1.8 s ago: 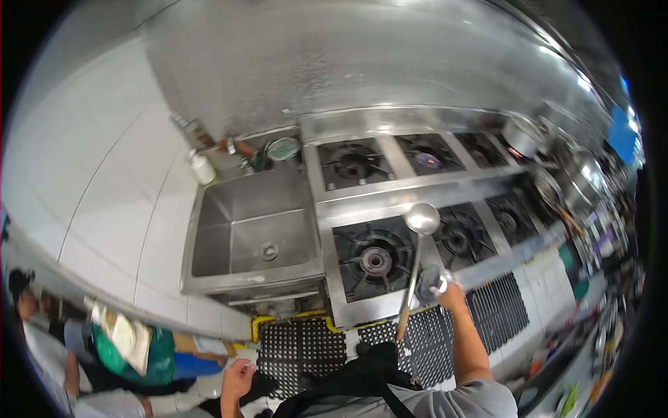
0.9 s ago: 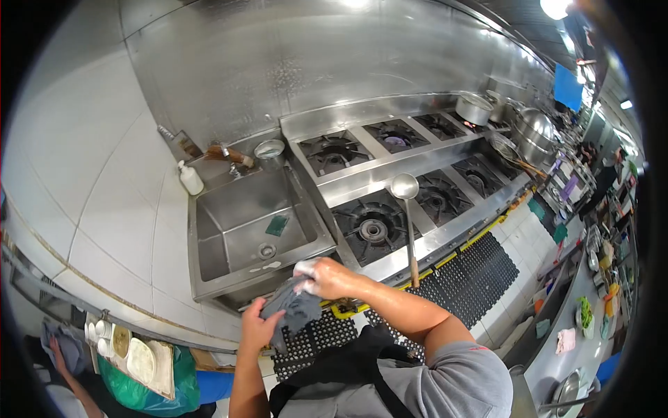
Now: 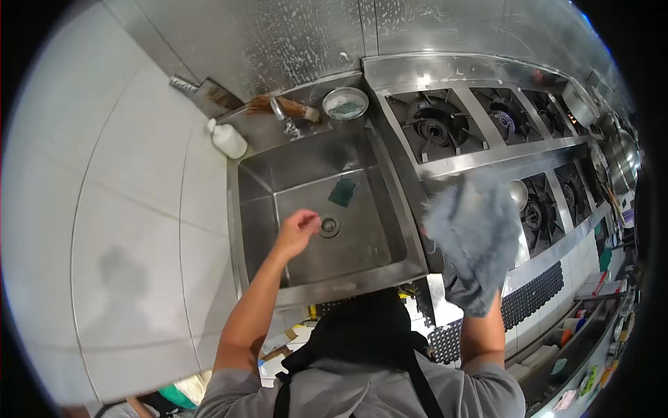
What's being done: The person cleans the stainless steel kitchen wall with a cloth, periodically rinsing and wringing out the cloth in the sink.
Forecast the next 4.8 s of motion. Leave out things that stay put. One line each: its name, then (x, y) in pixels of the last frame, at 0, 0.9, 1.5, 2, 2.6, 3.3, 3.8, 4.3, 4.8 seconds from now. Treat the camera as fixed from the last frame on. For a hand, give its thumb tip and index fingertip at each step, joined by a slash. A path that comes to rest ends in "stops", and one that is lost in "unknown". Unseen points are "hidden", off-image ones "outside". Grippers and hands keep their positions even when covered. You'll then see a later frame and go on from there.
gray cloth: (473, 240) (487, 272) (489, 291) (495, 332) (497, 280) (404, 128) outside (297, 71) (163, 16)
green scouring pad: (342, 191) (342, 191) (348, 202) (364, 211) (348, 129) (343, 115) stops
left hand: (317, 218)/(317, 214) (324, 234)/(321, 225) (334, 199)/(329, 194) (360, 212)/(352, 209) (343, 130)/(336, 128) (257, 211)/(240, 197) (251, 211)/(243, 197) stops
right hand: (459, 224)/(456, 221) (473, 272)/(476, 274) (485, 283)/(489, 283) (492, 309)/(496, 308) (486, 273)/(491, 268) (405, 85)/(400, 79) outside (296, 85)/(281, 86) (167, 32)/(153, 31)

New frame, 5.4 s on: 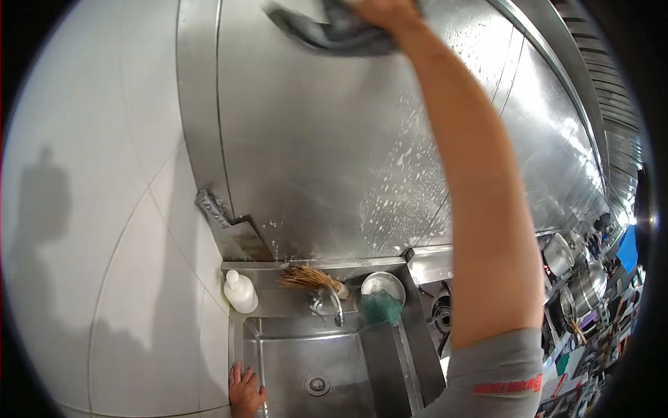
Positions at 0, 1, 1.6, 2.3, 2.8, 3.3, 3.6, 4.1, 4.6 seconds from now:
gray cloth: (339, 31) (484, 208) (456, 223) (384, 244) (445, 172) hidden hidden hidden (562, 416)
left hand: (262, 386)/(255, 376) (269, 384)/(262, 373) (269, 384)/(264, 372) (267, 383)/(260, 374) (269, 383)/(261, 375) outside/(342, 416) unknown
right hand: outside (490, 184)/(497, 183) (452, 225)/(455, 211) (386, 233)/(387, 240) (521, 157)/(482, 122) unknown

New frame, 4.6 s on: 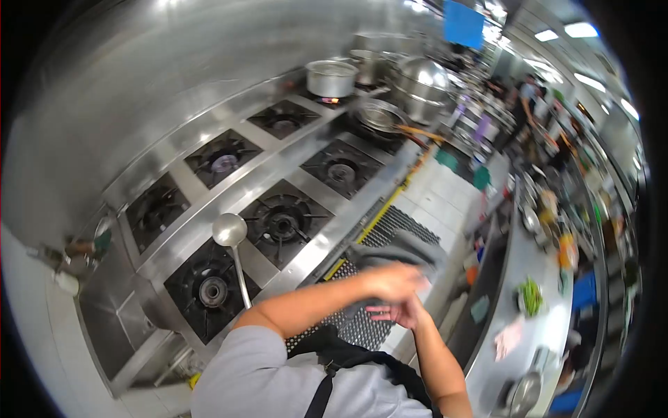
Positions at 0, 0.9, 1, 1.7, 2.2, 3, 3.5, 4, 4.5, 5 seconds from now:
gray cloth: (395, 261) (331, 135) (279, 113) (122, 68) (93, 102) (228, 5) (237, 83) (202, 29) (184, 27) (179, 104)
left hand: (422, 282)/(420, 278) (137, 275)/(135, 289) (131, 278)/(130, 295) (132, 287)/(136, 298) (135, 298)/(138, 308) (132, 304)/(128, 316) (211, 171)/(200, 169) (165, 352)/(160, 360) (162, 317)/(154, 325) (160, 314)/(152, 324)
right hand: (398, 279)/(377, 284) (330, 116)/(314, 118) (278, 92)/(263, 94) (120, 86)/(113, 77) (91, 94)/(84, 90) (218, 6)/outside (241, 82)/(243, 80) (190, 35)/(194, 22) (181, 31)/(178, 21) (184, 102)/(179, 92)

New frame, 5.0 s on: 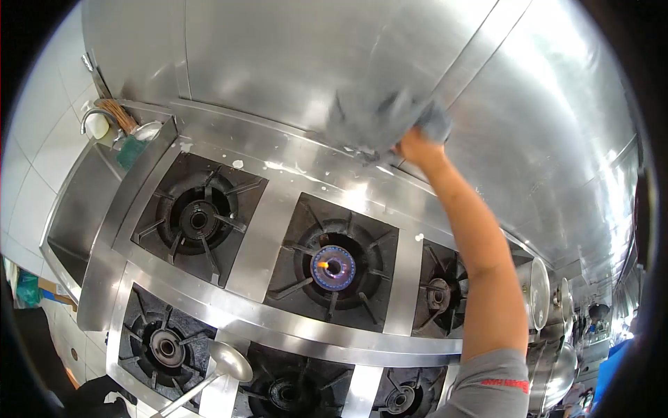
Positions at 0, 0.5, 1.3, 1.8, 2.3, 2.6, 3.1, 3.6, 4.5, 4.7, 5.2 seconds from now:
gray cloth: (384, 122) (334, 130) hidden hidden (434, 162) outside outside outside outside (515, 389) (604, 100)
right hand: (394, 130)/(406, 106) (345, 143)/(335, 137) unknown

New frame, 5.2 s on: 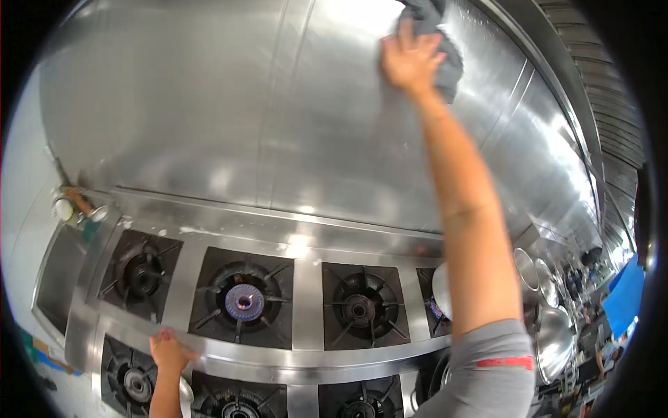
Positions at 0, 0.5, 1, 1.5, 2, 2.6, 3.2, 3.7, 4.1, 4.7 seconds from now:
gray cloth: (434, 48) (491, 67) (394, 153) (477, 133) (471, 128) (392, 216) (205, 218) outside outside hidden
left hand: (198, 352)/(169, 330) (193, 357)/(162, 330) (193, 357)/(168, 333) (192, 358)/(174, 342) (199, 361)/(172, 336) (193, 357)/(170, 329) (187, 343)/(178, 332) outside unknown
right hand: (383, 38)/(405, 19) (480, 42)/(493, 40) (397, 163)/(393, 149) (437, 106)/(441, 90) (463, 124)/(466, 111) (387, 190)/(394, 196) (210, 219)/(199, 212) outside outside unknown

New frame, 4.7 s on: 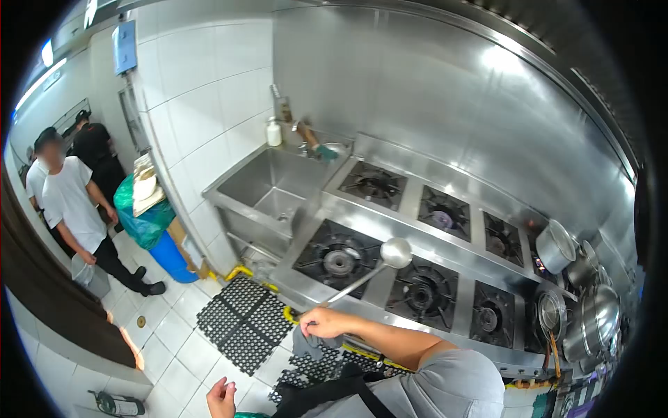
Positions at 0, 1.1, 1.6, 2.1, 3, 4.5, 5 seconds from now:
gray cloth: (313, 341) (227, 189) (246, 176) (279, 163) (290, 150) stops
left hand: (232, 383)/(225, 377) (178, 242)/(182, 243) (243, 170)/(247, 173) (295, 150)/(293, 160) (292, 156)/(296, 152) (295, 141)/(297, 142) (282, 147)/(284, 151)
right hand: (310, 327)/(307, 331) (229, 180)/(233, 173) (258, 157)/(258, 160) (283, 152)/(288, 151) (290, 141)/(295, 143) (292, 144)/(294, 145) (307, 139)/(305, 139)

